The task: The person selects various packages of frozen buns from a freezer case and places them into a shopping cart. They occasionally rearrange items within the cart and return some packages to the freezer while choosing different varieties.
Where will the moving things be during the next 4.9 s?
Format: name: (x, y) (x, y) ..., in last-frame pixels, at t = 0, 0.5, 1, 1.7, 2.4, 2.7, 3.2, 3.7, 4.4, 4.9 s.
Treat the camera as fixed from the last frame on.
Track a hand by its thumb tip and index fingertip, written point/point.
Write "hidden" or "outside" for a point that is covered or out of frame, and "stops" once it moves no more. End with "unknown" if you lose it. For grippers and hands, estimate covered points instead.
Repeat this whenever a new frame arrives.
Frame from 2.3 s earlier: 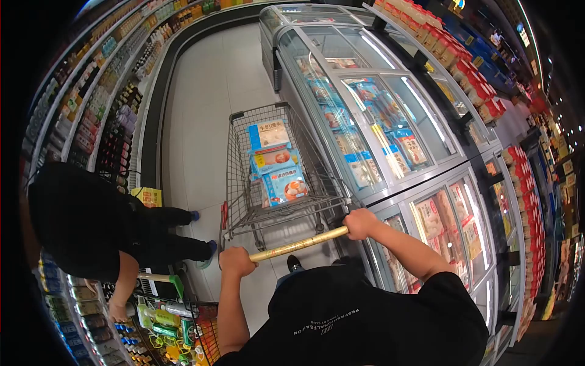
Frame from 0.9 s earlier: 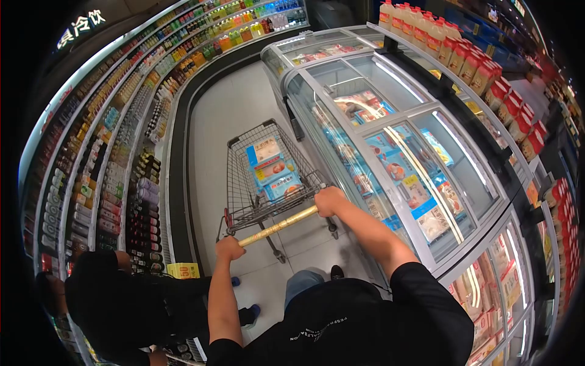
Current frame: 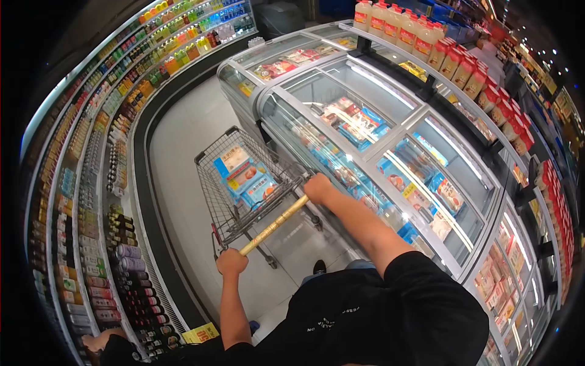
wire shopping cart with yellow handle: (245, 188) (241, 177) (245, 169) (250, 160) stops
sliding glass freezer lid: (425, 197) (425, 197) (425, 197) (427, 202) (429, 203) (437, 193) (450, 175) (453, 171) (454, 166) (453, 163)
left hand: (241, 258)/(237, 258) (237, 237)/(231, 238) (247, 232)/(234, 233) (398, 224)/(407, 200) (424, 217)/(429, 208) (436, 198)/(442, 191) (448, 180)/(451, 174) (452, 175)/(454, 169) (452, 177)/(455, 169) (416, 196)/(416, 174)
right hand: (314, 196)/(314, 194) (304, 175)/(303, 170) (319, 190)/(313, 169) (421, 228)/(433, 217) (433, 225)/(436, 221) (442, 205)/(449, 201) (455, 184)/(461, 178) (457, 179)/(462, 173) stops

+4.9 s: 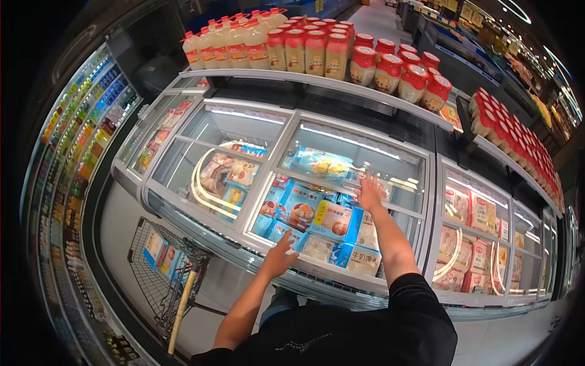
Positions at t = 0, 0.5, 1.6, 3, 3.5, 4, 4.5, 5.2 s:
wire shopping cart with yellow handle: (166, 270) (166, 270) (171, 281) (162, 274) stops
sliding glass freezer lid: (355, 165) (351, 153) stops
blue and cream milk mantou package: (154, 246) (154, 246) (154, 246) (151, 249) (148, 259) (130, 281) (141, 295) (191, 287)
left hand: (297, 256)/(289, 230) (195, 308)/(176, 296) (161, 308)/(154, 301) (152, 291)/(146, 285) (154, 293)/(146, 289) (128, 304)/(135, 299) (151, 325)/(152, 311) (173, 322)/(176, 300)
right hand: (355, 191)/(361, 179) (301, 207)/(299, 189) (168, 284)/(166, 276) (157, 247)/(162, 247) (153, 258)/(156, 256) (139, 280)/(141, 276) (153, 297)/(153, 288) (220, 318)/(218, 303)

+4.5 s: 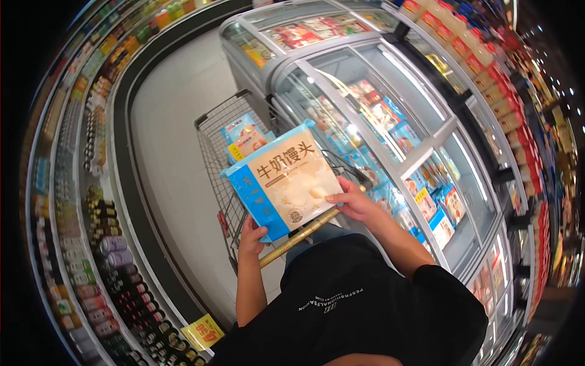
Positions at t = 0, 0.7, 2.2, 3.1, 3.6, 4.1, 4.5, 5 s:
blue and cream milk mantou package: (283, 183) (384, 207) (433, 213) (411, 224) (424, 221) (416, 238) (416, 238) hidden
left hand: (265, 228)/(262, 207) (343, 239)/(340, 211) (430, 204)/(427, 202) (407, 224)/(402, 217) (428, 210)/(428, 203) (417, 219)/(419, 207) (342, 251)/(335, 241) (286, 210)/(269, 208)
right hand: (328, 196)/(327, 186) (412, 249)/(412, 235) (433, 228)/(429, 231) (416, 240)/(412, 245) (419, 239)/(418, 236) (439, 223)/(439, 221) (410, 218)/(410, 212) (339, 202)/(338, 195)

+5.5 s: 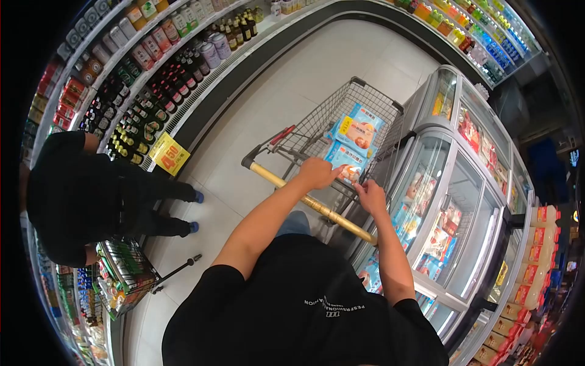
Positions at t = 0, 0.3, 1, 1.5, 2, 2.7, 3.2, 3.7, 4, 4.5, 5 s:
wire shopping cart with yellow handle: (336, 146) (337, 151) (335, 167) (332, 163) (334, 158) (346, 153) stops
walnut bun package with yellow label: (354, 134) (354, 134) (354, 134) (355, 137) (352, 131) (360, 133) (368, 163) (374, 192) (381, 233) (371, 328) (374, 344)
left hand: (340, 172)/(325, 174) (338, 171)/(329, 166) (344, 154)/(342, 134) (343, 151)/(341, 133) (343, 151)/(340, 134) (340, 139)/(342, 133) (336, 164)/(341, 155) (326, 184)/(346, 179) (333, 221)/(355, 211) (352, 317)/(360, 312) (369, 328)/(373, 326)
right hand: (357, 185)/(364, 189) (352, 190)/(363, 192) (356, 152)/(367, 155) (357, 151)/(370, 157) (360, 141)/(363, 141) (376, 157)/(378, 151) (375, 182)/(375, 179) (380, 222)/(380, 213) (379, 273)/(378, 258) (354, 351)/(358, 341) (360, 358)/(363, 352)

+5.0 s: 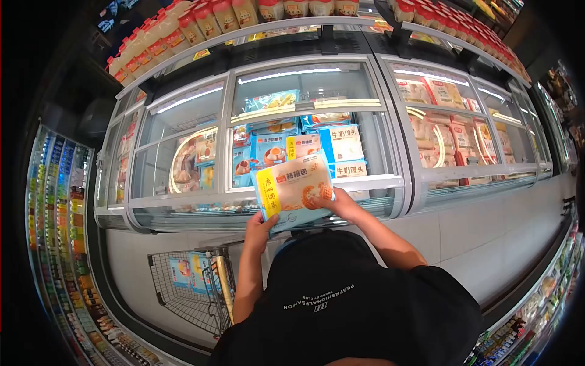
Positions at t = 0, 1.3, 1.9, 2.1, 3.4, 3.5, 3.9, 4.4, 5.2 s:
wire shopping cart with yellow handle: (197, 285) (197, 285) (197, 285) (197, 285) (197, 285) (197, 285) (209, 287) (207, 290) (198, 298)
walnut bun package with yellow label: (294, 190) (300, 143) (299, 145) (300, 143) (298, 148) (298, 148) (298, 148) hidden hidden
left hand: (278, 216)/(277, 209) (283, 160)/(283, 160) (295, 161)/(286, 163) (293, 166)/(288, 163) (203, 314)/(198, 314) (201, 314)/(196, 314) (207, 311)/(204, 311) (209, 310)/(202, 309) (207, 309)/(200, 309)
right hand: (315, 199)/(311, 194) (310, 148)/(311, 153) (311, 156)/(320, 149) (322, 165)/(330, 157) (218, 249)/(214, 242) (204, 257)/(200, 251) (193, 278)/(189, 272) (211, 271)/(208, 260) (215, 270)/(214, 264)

